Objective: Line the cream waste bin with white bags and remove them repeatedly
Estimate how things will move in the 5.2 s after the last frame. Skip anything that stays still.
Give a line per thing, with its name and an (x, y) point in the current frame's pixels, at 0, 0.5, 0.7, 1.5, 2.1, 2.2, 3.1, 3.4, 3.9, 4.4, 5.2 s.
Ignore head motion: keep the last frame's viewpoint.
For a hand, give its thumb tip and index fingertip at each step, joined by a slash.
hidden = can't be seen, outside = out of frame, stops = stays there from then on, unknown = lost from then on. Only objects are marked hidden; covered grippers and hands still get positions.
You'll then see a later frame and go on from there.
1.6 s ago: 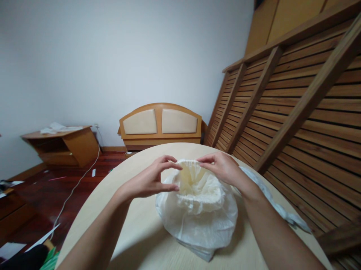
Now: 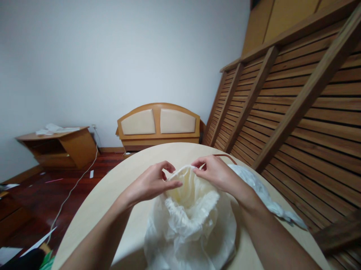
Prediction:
cream waste bin: (190, 211) (185, 219) (184, 219) (183, 219) (184, 218) (184, 218) (185, 220) (185, 220) stops
left hand: (182, 179)/(176, 173) (183, 175)/(180, 178) (180, 179)/(178, 177) (183, 176)/(182, 176) (178, 176)/(180, 178) (177, 177)/(180, 178) (182, 176)/(185, 175) (179, 176)/(186, 174) (177, 176)/(182, 175) (183, 176)/(182, 178) (180, 174)/(180, 177)
right hand: (193, 169)/(190, 168) (186, 175)/(181, 175) (185, 177)/(179, 176) (183, 178)/(180, 179) (186, 180)/(182, 180) (187, 180)/(182, 181) (186, 182)/(187, 175) (193, 181)/(191, 180) (195, 181)/(194, 179) (192, 180)/(190, 181) (195, 180)/(195, 183)

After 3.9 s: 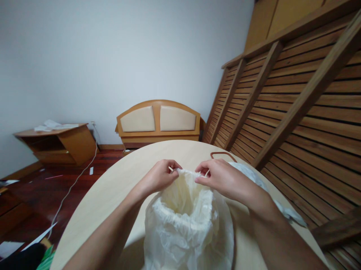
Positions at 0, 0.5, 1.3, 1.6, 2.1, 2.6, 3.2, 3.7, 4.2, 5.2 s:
cream waste bin: (185, 216) (184, 216) (184, 215) (190, 202) (195, 193) (194, 192) stops
white plastic bin liner: (186, 235) (184, 234) (184, 234) (190, 223) (197, 211) (195, 212) stops
brown bin rim ring: (223, 157) (223, 157) (223, 157) (223, 157) (223, 157) (223, 157) (224, 158) (224, 158) (223, 158) (212, 139)
left hand: (177, 173)/(182, 172) (183, 173)/(183, 175) (181, 171)/(180, 175) (183, 163)/(182, 160) (194, 174)/(187, 153) (190, 182)/(183, 151) (191, 182)/(187, 151) (195, 181)/(197, 178) (193, 182)/(195, 182) (193, 184)/(192, 187)
right hand: (196, 178)/(195, 176) (193, 178)/(191, 179) (196, 178)/(196, 181) (200, 167)/(197, 168) (200, 156)/(202, 146) (196, 182)/(198, 152) (208, 157)/(207, 144) (219, 166)/(216, 163) (219, 167)/(215, 166) (214, 148)/(209, 146)

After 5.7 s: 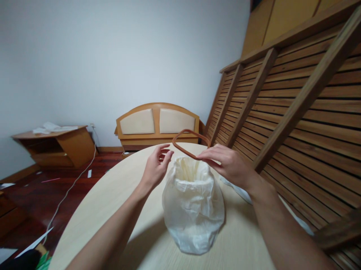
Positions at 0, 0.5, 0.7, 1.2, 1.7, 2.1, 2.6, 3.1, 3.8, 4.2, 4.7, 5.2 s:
cream waste bin: (192, 193) (192, 193) (192, 193) (192, 193) (193, 197) (192, 203) stops
white plastic bin liner: (193, 211) (193, 211) (193, 211) (193, 211) (194, 217) (194, 222) stops
brown bin rim ring: (191, 144) (184, 159) (182, 164) (178, 159) (175, 152) (178, 154) (185, 163) (193, 174) (193, 176) (193, 176) (193, 177) (193, 180)
left hand: (173, 151)/(172, 146) (171, 149)/(170, 148) (173, 153)/(170, 151) (166, 157)/(164, 153) (162, 153)/(161, 149) (165, 152)/(164, 149) (173, 159)/(171, 154) (177, 166)/(178, 160) (178, 166)/(180, 162) (178, 165)/(180, 162) (179, 165)/(179, 163) (180, 162)/(182, 158)
right hand: (204, 159)/(195, 159) (203, 172)/(194, 175) (202, 179)/(192, 182) (205, 154)/(203, 155) (202, 164)/(202, 168) (198, 159)/(196, 161) (199, 155)/(198, 161) (202, 159)/(200, 161) (202, 161)/(201, 166) (202, 162)/(202, 167) (200, 162)/(201, 169) (194, 167)/(191, 157)

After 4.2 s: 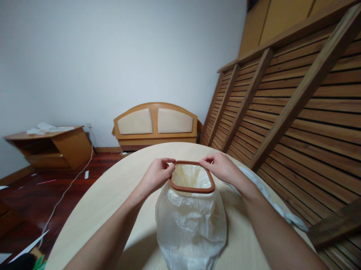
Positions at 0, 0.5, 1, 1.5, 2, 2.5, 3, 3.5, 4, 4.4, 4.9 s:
left hand: (176, 165)/(177, 162) (176, 165)/(177, 163) (178, 162)/(179, 158) (179, 167)/(183, 162) (178, 167)/(184, 163) (176, 167)/(183, 161) (177, 161)/(183, 160) (178, 164)/(185, 162) (178, 167)/(184, 162) (178, 167)/(184, 163) (180, 166)/(183, 158)
right hand: (200, 161)/(200, 167) (198, 162)/(199, 168) (192, 167)/(189, 157) (191, 199)/(184, 161) (192, 205)/(186, 162) (192, 205)/(184, 162) (189, 195)/(186, 159) (191, 200)/(184, 162) (193, 207)/(183, 164) (194, 208)/(183, 164) (192, 204)/(183, 160)

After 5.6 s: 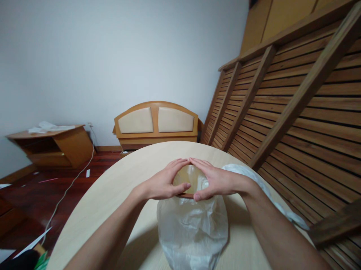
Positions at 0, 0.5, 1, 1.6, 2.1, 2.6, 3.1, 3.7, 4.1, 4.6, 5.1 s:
cream waste bin: (192, 203) (192, 203) (194, 194) (193, 177) (191, 166) (193, 155) (208, 145) (216, 153) stops
white plastic bin liner: (193, 224) (193, 224) (195, 215) (196, 191) (194, 175) (192, 161) (207, 151) (211, 157) (211, 158) (210, 158) (213, 155)
brown bin rim ring: (191, 179) (191, 179) (192, 170) (191, 157) (190, 149) (194, 139) (209, 128) (218, 138) stops
left hand: (190, 187)/(193, 162) (188, 184)/(193, 163) (184, 167)/(190, 162) (186, 175)/(179, 158) (185, 180)/(178, 166) (185, 182)/(177, 170) (184, 181)/(178, 171) (183, 184)/(180, 175) (182, 185)/(182, 181) stops
right hand: (193, 203)/(188, 158) (193, 203)/(187, 159) (193, 188)/(190, 156) (193, 166)/(189, 158) (198, 157)/(189, 151) (197, 143)/(192, 142) (213, 135)/(208, 134) (225, 145)/(219, 143) (224, 145)/(219, 143) (222, 146)/(218, 142) (185, 182)/(185, 174)

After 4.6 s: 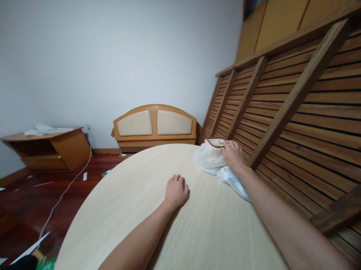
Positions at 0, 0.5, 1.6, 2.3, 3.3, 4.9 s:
cream waste bin: (215, 155) (217, 154) (217, 154) (217, 154) (192, 164) (187, 166)
white plastic bin liner: (212, 159) (214, 157) (214, 157) (214, 157) (190, 169) (190, 171)
brown bin rim ring: (218, 143) (219, 143) (219, 143) (219, 143) (192, 151) (213, 162)
left hand: (186, 185)/(185, 181) (186, 186)/(187, 180) (187, 183)/(188, 175) (187, 183)/(187, 175) (191, 179)/(174, 159) (189, 177)/(172, 159)
right hand: (222, 148)/(218, 145) (189, 182)/(189, 175) (190, 184)/(190, 173) (205, 156)/(203, 151) (191, 161)/(189, 158) (210, 167)/(210, 168)

